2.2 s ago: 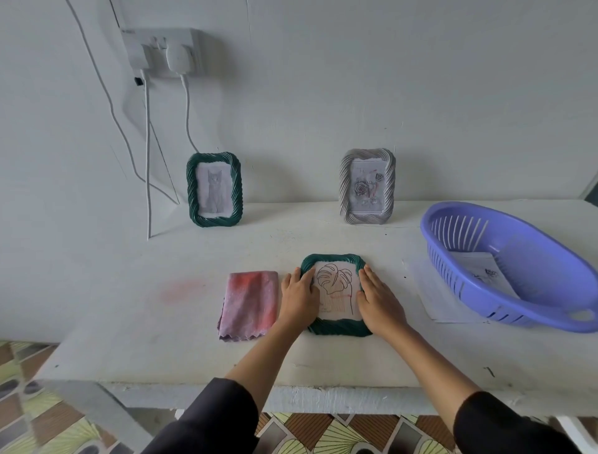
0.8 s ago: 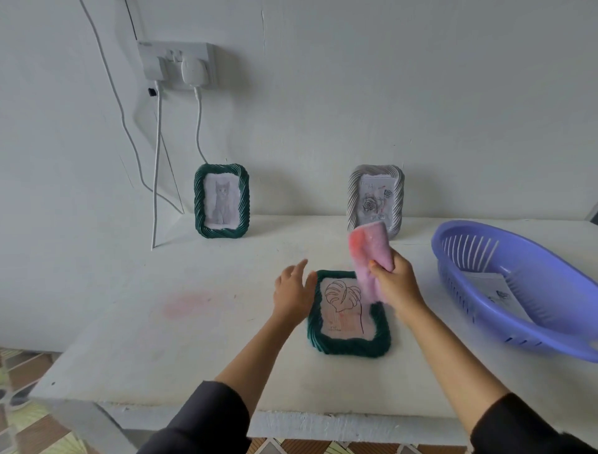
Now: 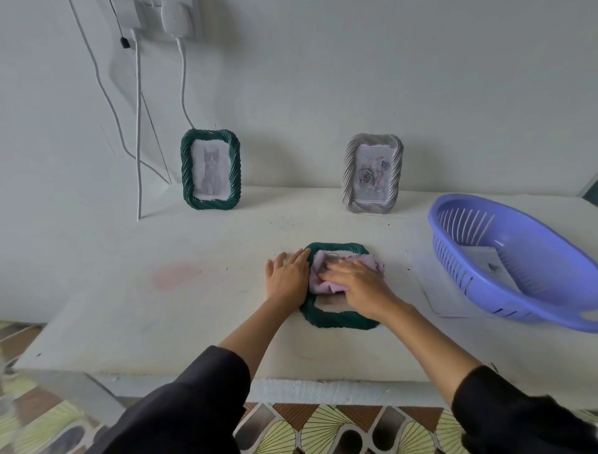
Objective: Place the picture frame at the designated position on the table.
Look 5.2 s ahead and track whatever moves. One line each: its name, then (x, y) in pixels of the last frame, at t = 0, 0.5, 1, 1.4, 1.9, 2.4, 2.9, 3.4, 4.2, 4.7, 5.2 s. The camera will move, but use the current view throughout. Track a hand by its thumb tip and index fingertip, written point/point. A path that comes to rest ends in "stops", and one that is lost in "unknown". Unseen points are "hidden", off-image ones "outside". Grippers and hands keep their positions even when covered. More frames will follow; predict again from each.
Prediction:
green picture frame with leaf drawing: (340, 286) (340, 285) (340, 285) (342, 286) (340, 285) (348, 310) (339, 284) (339, 285) (305, 174) (289, 167) (289, 170)
pink cloth: (344, 271) (347, 276) (341, 271) (350, 263) (351, 263) (345, 253) (241, 265) (222, 271) stops
left hand: (305, 262)/(306, 245) (303, 258)/(306, 246) (305, 261)/(305, 246) (304, 259)/(307, 245) (303, 259)/(305, 246) (369, 238)/(329, 222) (263, 260)/(233, 244) (305, 262)/(288, 262) (283, 181)/(277, 159) (268, 179)/(263, 161) (271, 186)/(263, 164)
right hand: (346, 280)/(316, 269) (355, 282)/(327, 270) (346, 279)/(317, 269) (360, 268)/(329, 254) (373, 270)/(348, 253) (369, 233)/(329, 243) (363, 272)/(363, 259) (362, 278)/(375, 285) (320, 185)/(318, 172) (303, 178)/(304, 170) (302, 188)/(304, 179)

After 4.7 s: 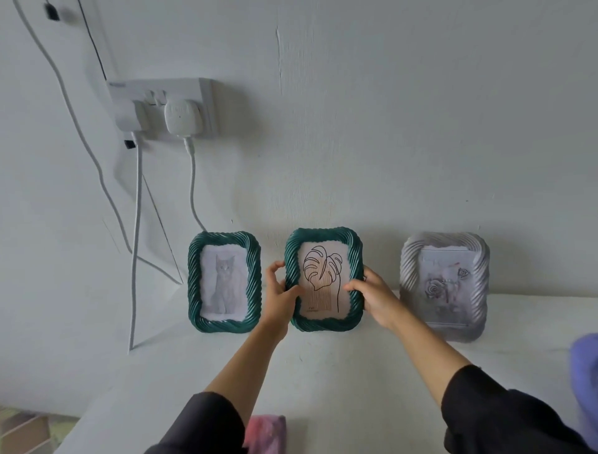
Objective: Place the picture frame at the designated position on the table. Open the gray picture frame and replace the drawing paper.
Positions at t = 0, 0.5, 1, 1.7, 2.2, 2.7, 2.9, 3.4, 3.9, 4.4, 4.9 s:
gray picture frame: (445, 286) (445, 286) (445, 286) (441, 286) (439, 291) (415, 337) (421, 394) outside outside outside outside
paper with gray and red rose drawing: (445, 286) (445, 286) (445, 286) (442, 287) (439, 291) (414, 335) (415, 389) hidden hidden hidden hidden
left hand: (297, 292)/(290, 267) (301, 301)/(290, 269) (295, 301)/(277, 280) (409, 318)/(398, 264) (398, 312)/(398, 264) (367, 337)/(360, 305) (366, 402)/(365, 372) (415, 390)/(391, 346) (348, 436)/(354, 399) (347, 452)/(346, 425) (358, 419)/(361, 406)
right hand: (344, 290)/(346, 281) (343, 302)/(345, 290) (347, 316)/(354, 298) (467, 307)/(484, 265) (472, 318)/(482, 273) (457, 375)/(472, 317) (467, 431)/(473, 358) (426, 451)/outside outside/(414, 435) outside (436, 421)/(425, 415)

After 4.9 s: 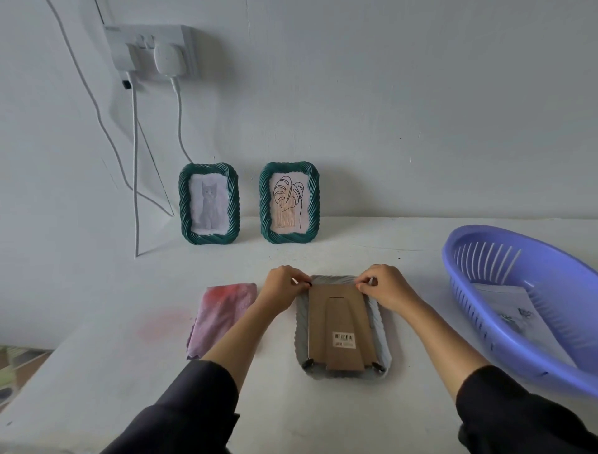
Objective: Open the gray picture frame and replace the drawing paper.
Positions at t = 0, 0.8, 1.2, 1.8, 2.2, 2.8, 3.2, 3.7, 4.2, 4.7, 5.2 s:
brown cardboard frame backing: (341, 327) (349, 325) (347, 322) (349, 320) (350, 323) (349, 321) (348, 319) (349, 316) (337, 297) (276, 306) (282, 314)
left hand: (307, 284)/(311, 279) (317, 275)/(315, 277) (320, 276)/(312, 267) (329, 348)/(323, 336) (331, 368)/(326, 352) (324, 314)/(317, 305) (321, 302)/(322, 295) (322, 292)/(323, 287) (309, 280)/(315, 261) (253, 285)/(257, 270) (261, 296)/(270, 290)
right hand: (359, 283)/(354, 282) (364, 277)/(361, 278) (367, 280)/(363, 273) (376, 361)/(377, 345) (373, 375)/(377, 358) (381, 321)/(379, 310) (367, 307)/(368, 294) (369, 306)/(370, 293) (374, 300)/(369, 288) (367, 312)/(365, 296) (367, 311)/(365, 296)

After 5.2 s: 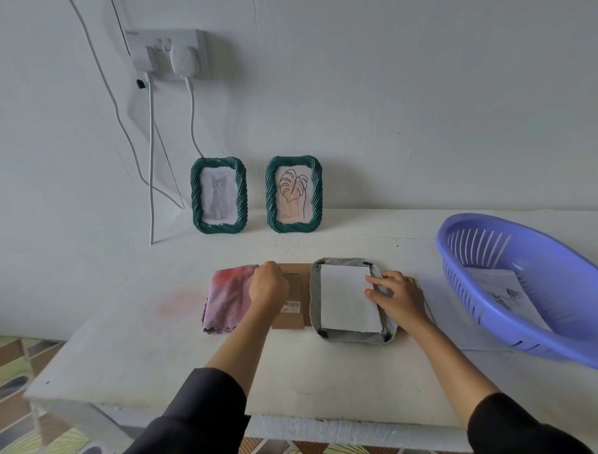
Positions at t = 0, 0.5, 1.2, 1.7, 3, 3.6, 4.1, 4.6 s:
paper with gray and red rose drawing: (349, 299) (348, 298) (356, 260) (441, 299) (449, 313) stops
white paper with flower sketch: (505, 298) (505, 298) (505, 298) hidden (507, 296) (525, 288) (430, 247) (347, 295)
purple plastic basket: (527, 287) (527, 287) (527, 287) (546, 281) (520, 286) (523, 285) (532, 287) (532, 287)
left hand: (269, 278)/(277, 273) (329, 285)/(313, 281) (329, 247)/(330, 247) (415, 288)/(420, 284) (466, 262)/(447, 239) (469, 253)/(447, 237) (389, 238)/(397, 246) (321, 275)/(324, 280)
right hand: (366, 292)/(364, 278) (366, 291)/(365, 276) (434, 257)/(443, 229) (488, 281)/(524, 269) (504, 318)/(529, 307) (547, 281)/(547, 278) (399, 247)/(406, 266) (366, 289)/(368, 275)

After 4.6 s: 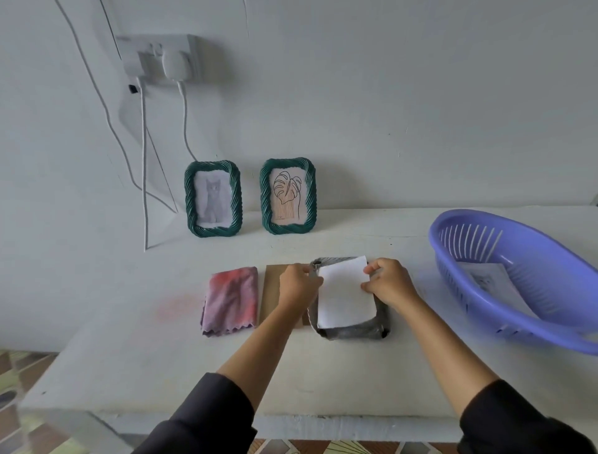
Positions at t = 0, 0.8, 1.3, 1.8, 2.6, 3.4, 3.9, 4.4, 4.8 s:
brown cardboard frame backing: (278, 293) (278, 293) (278, 293) (278, 293) (290, 297) (297, 256) (351, 290) stops
white paper with flower sketch: (345, 292) (352, 296) (355, 297) (356, 297) (353, 293) (363, 309) stops
left hand: (318, 275)/(321, 279) (330, 291)/(315, 274) (330, 290)/(316, 273) (329, 288)/(316, 276) (290, 281)/(269, 271) (293, 239)/(274, 219) (339, 284)/(327, 277) (339, 284)/(329, 278) (326, 279)/(313, 279)
right hand: (362, 287)/(364, 273) (365, 295)/(364, 279) (364, 293)/(364, 278) (365, 293)/(364, 277) (362, 298)/(362, 276) (365, 269)/(366, 256) (373, 286)/(369, 276) (374, 287)/(370, 278) (370, 291)/(368, 281)

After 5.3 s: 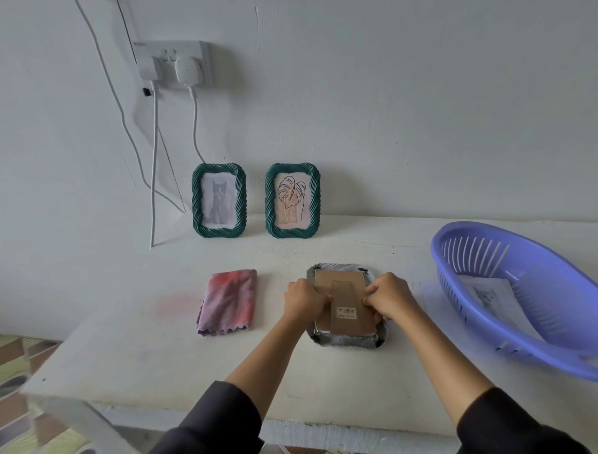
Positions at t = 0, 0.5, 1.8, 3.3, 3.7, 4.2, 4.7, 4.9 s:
left hand: (329, 294)/(317, 298) (310, 294)/(314, 292) (319, 339)/(322, 327) (323, 334)/(321, 326) (323, 300)/(321, 300) (316, 267)/(318, 263) stops
right hand: (371, 302)/(365, 300) (368, 301)/(365, 300) (377, 338)/(370, 331) (374, 328)/(374, 333) (368, 308)/(363, 310) (360, 270)/(360, 268) (363, 270)/(360, 273) (365, 272)/(360, 275)

